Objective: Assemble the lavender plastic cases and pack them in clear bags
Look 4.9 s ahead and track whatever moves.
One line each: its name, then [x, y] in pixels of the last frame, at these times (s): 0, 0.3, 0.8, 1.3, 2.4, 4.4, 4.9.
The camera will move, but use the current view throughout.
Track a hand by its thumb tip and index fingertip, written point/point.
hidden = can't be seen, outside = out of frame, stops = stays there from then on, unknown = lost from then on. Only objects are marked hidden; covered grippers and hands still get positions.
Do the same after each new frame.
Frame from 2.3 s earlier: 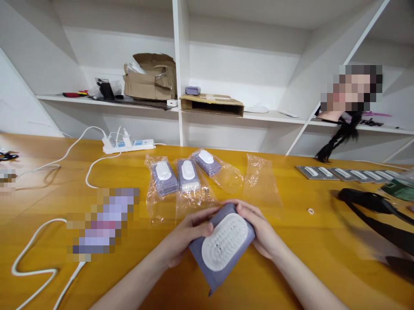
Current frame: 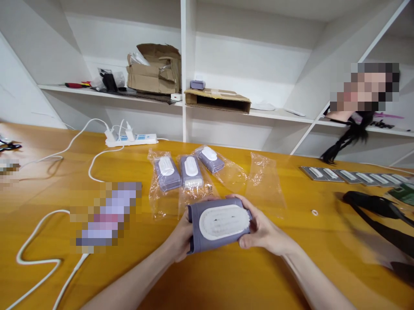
lavender case shell with two slots: [219, 225] [218, 222] [230, 224] [215, 223] [212, 212] [214, 219] [210, 213]
white oval brush pad: [224, 221] [229, 215] [248, 210] [226, 216] [220, 207] [223, 216] [240, 192]
left hand: [215, 224]/[215, 197] [209, 221]/[213, 193] [211, 253]/[221, 196] [214, 219]/[216, 197] [208, 199]/[214, 198] [202, 201]/[211, 200] [195, 195]/[203, 199]
right hand: [239, 247]/[229, 197] [243, 236]/[225, 196] [248, 232]/[231, 209] [237, 237]/[225, 193] [230, 218]/[227, 187] [232, 227]/[228, 205] [245, 200]/[243, 184]

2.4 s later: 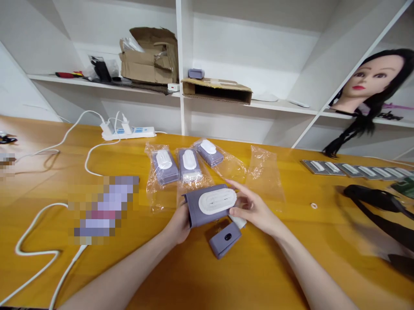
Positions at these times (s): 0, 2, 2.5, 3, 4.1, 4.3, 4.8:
lavender case shell with two slots: [210, 206] [211, 213] [207, 207] [184, 250] [193, 256] [193, 256] [207, 250]
white oval brush pad: [217, 201] [220, 210] [238, 186] [232, 188] [223, 189] stops
small white roller: [239, 221] [239, 221] [239, 221] [239, 221] hidden hidden [233, 209]
left hand: [205, 192]/[212, 191] [200, 195]/[209, 193] [192, 188]/[200, 193] [182, 221]/[194, 224] [182, 200]/[187, 205] [196, 212]/[200, 206] [193, 275]/[213, 232]
right hand: [228, 211]/[225, 181] [229, 220]/[225, 199] [243, 194]/[242, 177] [238, 194]/[238, 180] [224, 195]/[223, 184] [224, 195]/[222, 185] [229, 194]/[228, 186]

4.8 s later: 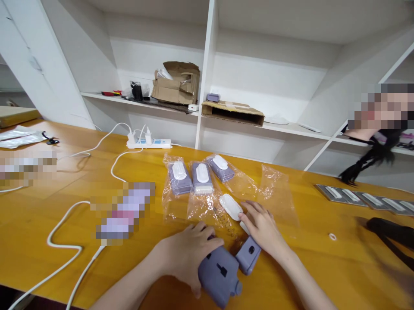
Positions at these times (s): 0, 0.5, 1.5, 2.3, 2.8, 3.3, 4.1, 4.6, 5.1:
lavender case shell with two slots: [217, 269] [253, 277] [258, 276] [262, 270] [266, 272] stops
lavender end cap with hole: [249, 254] [273, 251] [275, 248] [274, 239] stops
small white roller: [245, 227] [252, 225] stops
metal coil spring: [224, 229] [238, 235] [254, 243] [240, 231] stops
lavender case with white brush: [221, 168] [221, 168] [221, 168] [221, 168] [221, 168] [221, 168] [243, 171] [205, 198] [186, 184]
clear plastic bag: [234, 178] [234, 178] [234, 178] [234, 178] [234, 178] [234, 177] [249, 167] [216, 217] [197, 207]
red and gray screwdriver: [291, 257] [291, 257] [302, 268] [308, 267] [305, 262] stops
left hand: [202, 294]/[224, 250] [239, 297]/[253, 252] [243, 287]/[252, 258] [231, 239]/[233, 220] [207, 215]/[205, 206] [206, 211]/[204, 199] [221, 212]/[229, 209] [190, 189]/[215, 188] [171, 177]/[192, 172]
right hand: [241, 212]/[239, 204] [254, 208]/[246, 200] [286, 257]/[289, 258] [296, 252]/[293, 248] [280, 215]/[280, 218] [254, 199]/[240, 179] [247, 157]/[255, 137] [229, 248]/[237, 207] [241, 267]/[215, 251]

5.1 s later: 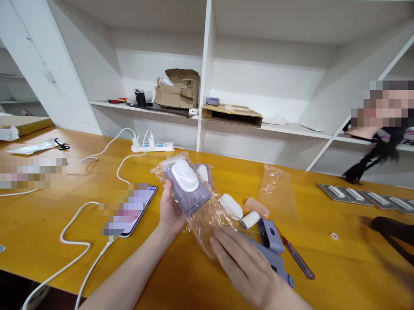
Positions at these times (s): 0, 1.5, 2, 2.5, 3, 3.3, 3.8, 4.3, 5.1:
lavender case with white brush: [187, 185] [286, 174] [296, 173] [279, 176] [230, 199] [230, 206] [240, 200] [264, 188] [264, 188]
clear plastic bag: [195, 205] [209, 207] [240, 198] [265, 190] [271, 188] stops
translucent plastic cover: hidden [264, 150] [276, 147] [259, 156] [206, 189] [203, 195] [189, 184] [224, 200] hidden
small white roller: hidden [265, 152] [278, 149] [261, 157] [208, 190] [205, 196] [211, 189] [243, 170] [243, 170]
left hand: [171, 178]/[192, 173] [199, 177]/[191, 167] unknown
right hand: [235, 259]/[211, 245] [308, 189]/[308, 191] [320, 190]/[317, 193] [302, 191]/[300, 195] [252, 203]/[252, 203] [251, 199]/[246, 197] [261, 195]/[260, 195] [287, 187]/[280, 193] [288, 187]/[282, 194]

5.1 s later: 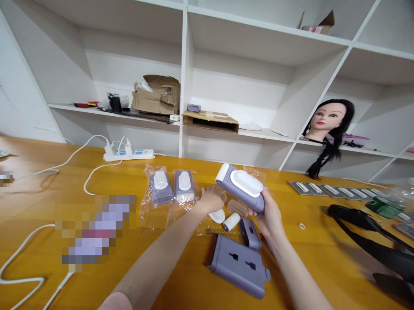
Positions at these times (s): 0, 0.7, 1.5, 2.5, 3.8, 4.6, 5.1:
lavender case with white brush: [242, 189] [219, 206] [209, 211] [199, 211] [195, 270] [194, 259] [191, 247]
small white roller: [223, 173] [193, 202] [178, 203] [189, 176] [219, 222] [258, 202] [258, 228]
right hand: [261, 186]/[257, 193] [237, 194]/[235, 201] [229, 203]/[225, 203] [215, 230]/[214, 231] [217, 221]/[216, 229] [253, 193]/[252, 200] [250, 214]/[253, 221]

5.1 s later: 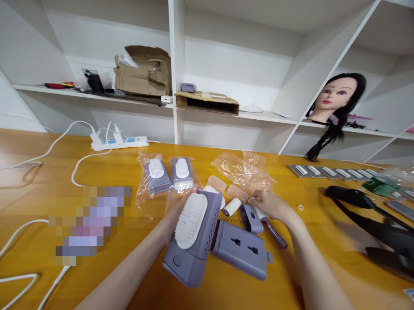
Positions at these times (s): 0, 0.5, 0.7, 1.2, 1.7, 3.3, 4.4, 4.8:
lavender case with white brush: [193, 236] [193, 233] [193, 233] [198, 218] [198, 212] [190, 188] [191, 186] [209, 195]
red and gray screwdriver: [275, 234] [275, 234] [275, 234] [275, 234] [275, 234] [279, 229] [220, 219] [222, 226]
left hand: [199, 188]/[208, 207] [198, 188]/[207, 202] [197, 188]/[206, 205] [191, 187]/[194, 181] [183, 184]/[181, 179] [182, 184]/[192, 180] [195, 195]/[192, 185] [204, 214]/[202, 191]
right hand: [251, 199]/[254, 205] [254, 198]/[254, 206] [253, 197]/[253, 204] [212, 223]/[216, 183] [201, 229]/[210, 186] [275, 221]/[273, 224] [228, 225]/[212, 220] [224, 223]/[216, 224]

